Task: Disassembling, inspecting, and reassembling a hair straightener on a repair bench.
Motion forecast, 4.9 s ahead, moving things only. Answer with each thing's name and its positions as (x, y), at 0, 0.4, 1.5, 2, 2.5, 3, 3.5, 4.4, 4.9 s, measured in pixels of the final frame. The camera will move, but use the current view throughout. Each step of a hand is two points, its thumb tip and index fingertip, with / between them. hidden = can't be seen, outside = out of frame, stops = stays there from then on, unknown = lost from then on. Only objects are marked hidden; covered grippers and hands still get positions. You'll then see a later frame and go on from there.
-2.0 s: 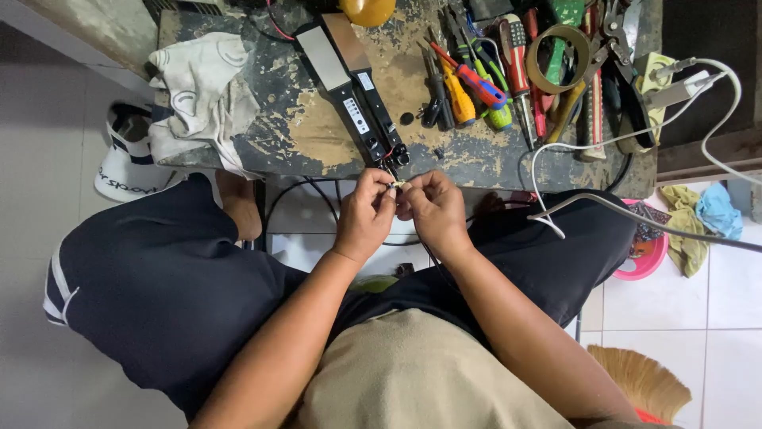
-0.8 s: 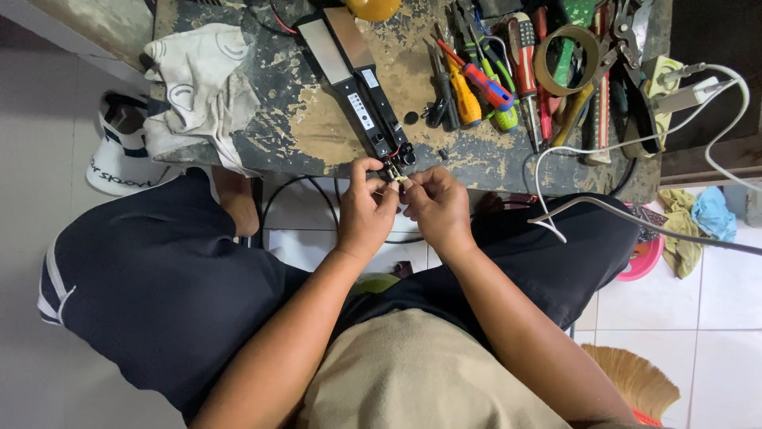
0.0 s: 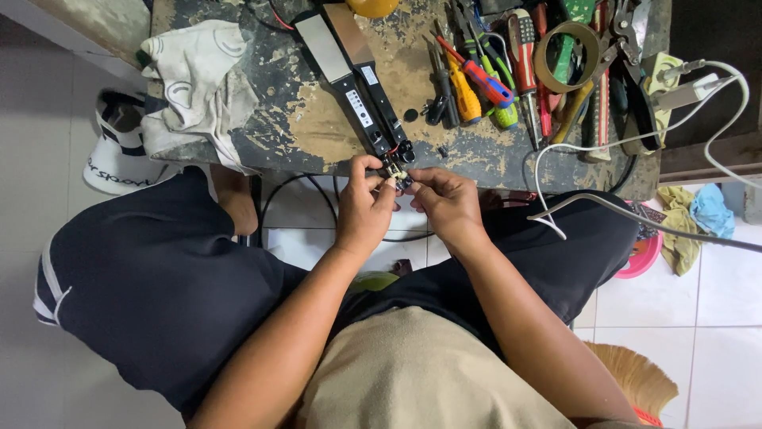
left hand: (390, 184)/(381, 168) (388, 185)/(379, 168) (393, 184)/(387, 154) (391, 181)/(386, 152) (398, 186)/(381, 156) (394, 183)/(379, 157) (392, 184)/(380, 150) (397, 187)/(387, 145) (398, 185)/(386, 160)
right hand: (415, 186)/(409, 173) (416, 184)/(411, 173) (416, 179)/(412, 169) (433, 171)/(432, 163) (426, 173)/(425, 164) (429, 171)/(427, 162) (434, 167)/(431, 158) (421, 199)/(421, 185) (414, 214)/(409, 201)

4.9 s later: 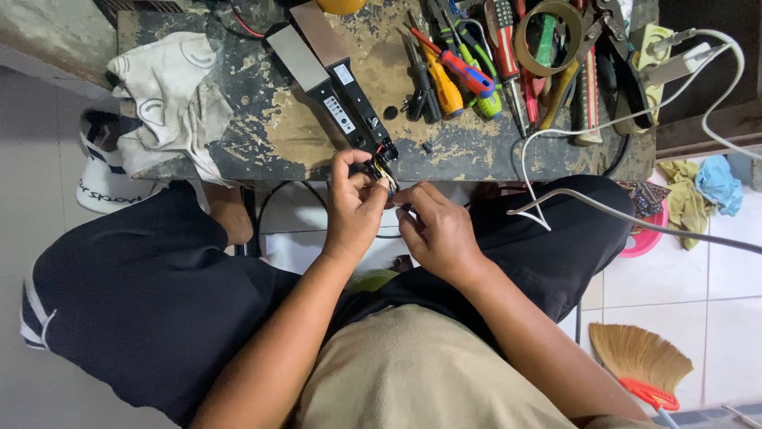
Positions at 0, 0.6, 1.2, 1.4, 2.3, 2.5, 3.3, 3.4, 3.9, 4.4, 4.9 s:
left hand: (383, 183)/(369, 158) (377, 183)/(352, 160) (380, 176)/(360, 160) stops
right hand: (399, 212)/(393, 199) (408, 210)/(383, 188) (407, 211)/(402, 201) (405, 213)/(399, 207) (398, 201)/(398, 206) (401, 195)/(405, 208) (400, 206)/(400, 205) (400, 216)/(403, 204) (409, 216)/(409, 209) (410, 201)/(409, 198) (411, 206)/(411, 206)

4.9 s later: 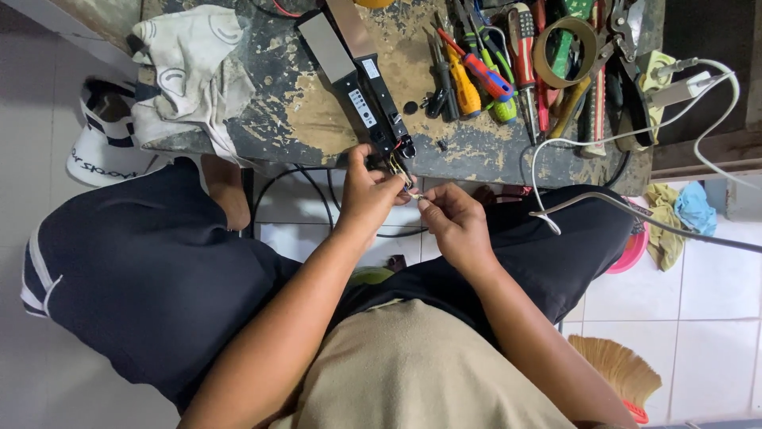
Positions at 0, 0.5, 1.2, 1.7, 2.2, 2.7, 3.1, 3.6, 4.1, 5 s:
left hand: (401, 176)/(375, 151) (402, 177)/(378, 150) (402, 170)/(378, 151) (400, 175)/(376, 152) (406, 177)/(378, 154) (393, 174)/(369, 152) (397, 178)/(375, 152) (399, 174)/(375, 151) (405, 172)/(374, 151) (401, 158)/(378, 148)
right hand: (422, 204)/(422, 204) (421, 209)/(419, 205) (423, 208)/(418, 214) (424, 208)/(418, 214) (419, 188)/(413, 190) (415, 187)/(413, 191) (410, 189)/(414, 189) (405, 195)/(409, 192) (412, 192)/(414, 191) (417, 189)/(418, 186)

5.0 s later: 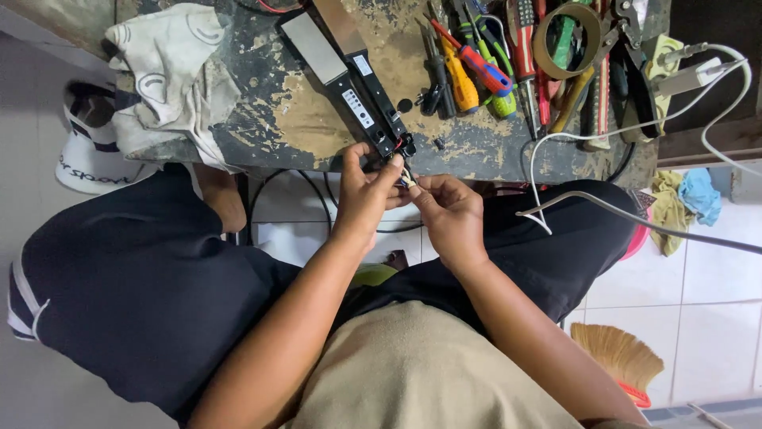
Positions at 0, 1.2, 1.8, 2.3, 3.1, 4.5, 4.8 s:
black hair straightener: (356, 88) (341, 102) (338, 107) (335, 110) (342, 104) (347, 90) (348, 88)
left hand: (396, 156)/(372, 145) (385, 166)/(373, 145) (378, 162)/(362, 153) (379, 164)/(363, 152) (393, 185)/(358, 148) (397, 175)/(357, 139) (397, 173)/(359, 139)
right hand: (414, 187)/(415, 184) (415, 193)/(415, 185) (415, 194)/(416, 188) (408, 197)/(413, 201) (407, 207)/(410, 198) (422, 199)/(416, 208) (422, 200)/(427, 195)

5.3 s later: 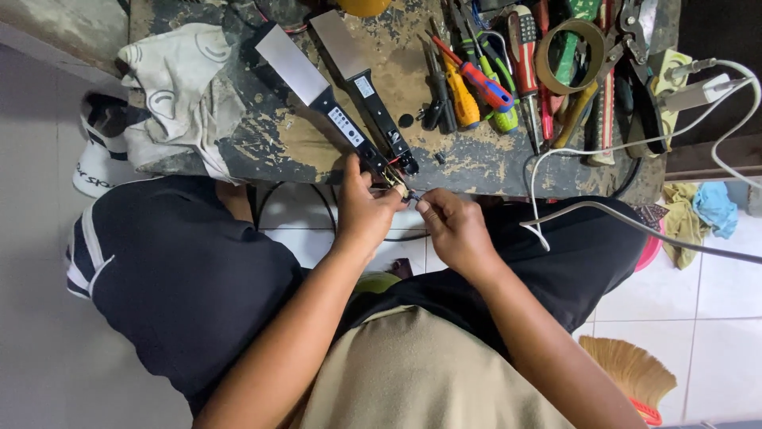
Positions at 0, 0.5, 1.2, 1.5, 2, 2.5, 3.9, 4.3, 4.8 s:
left hand: (399, 189)/(359, 155) (396, 186)/(362, 152) (394, 184)/(357, 151) (397, 183)/(361, 148) (395, 184)/(363, 160) (401, 193)/(406, 173) (394, 194)/(392, 184) (391, 176)/(384, 184) (398, 194)/(404, 181)
right hand: (422, 205)/(418, 209) (404, 206)/(407, 189) (404, 205)/(407, 195) (405, 202)/(406, 190) (415, 196)/(417, 187) (411, 197)/(417, 184) (414, 200)/(415, 192) (421, 195)/(422, 184) (414, 205)/(415, 193)

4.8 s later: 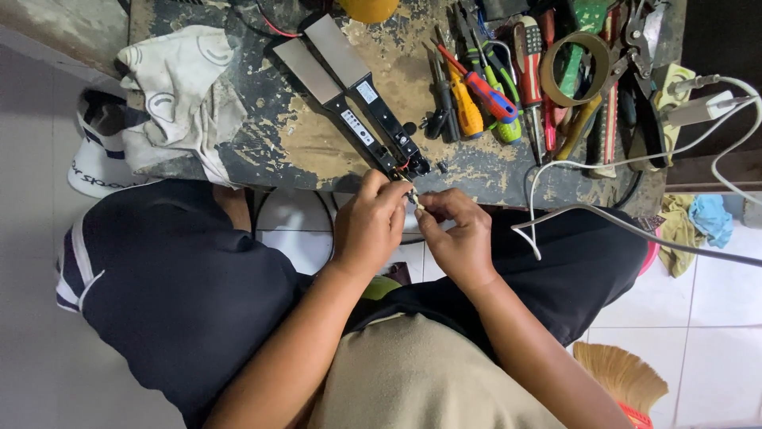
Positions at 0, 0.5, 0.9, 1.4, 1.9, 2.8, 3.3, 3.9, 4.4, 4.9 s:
left hand: (402, 201)/(409, 188) (395, 192)/(397, 166) (399, 188)/(401, 170) (395, 192)/(402, 172) (395, 188)/(404, 171) (390, 201)/(411, 188) (399, 194)/(407, 185) (402, 190)/(407, 182) (401, 191)/(399, 181) (399, 193)/(398, 184)
right hand: (418, 212)/(419, 200) (419, 210)/(415, 190) (425, 210)/(413, 191) (437, 208)/(419, 190) (440, 207)/(415, 194) (439, 213)/(414, 199) (427, 223)/(422, 199) (425, 218)/(418, 201) (420, 219)/(413, 194) (416, 207)/(413, 197)

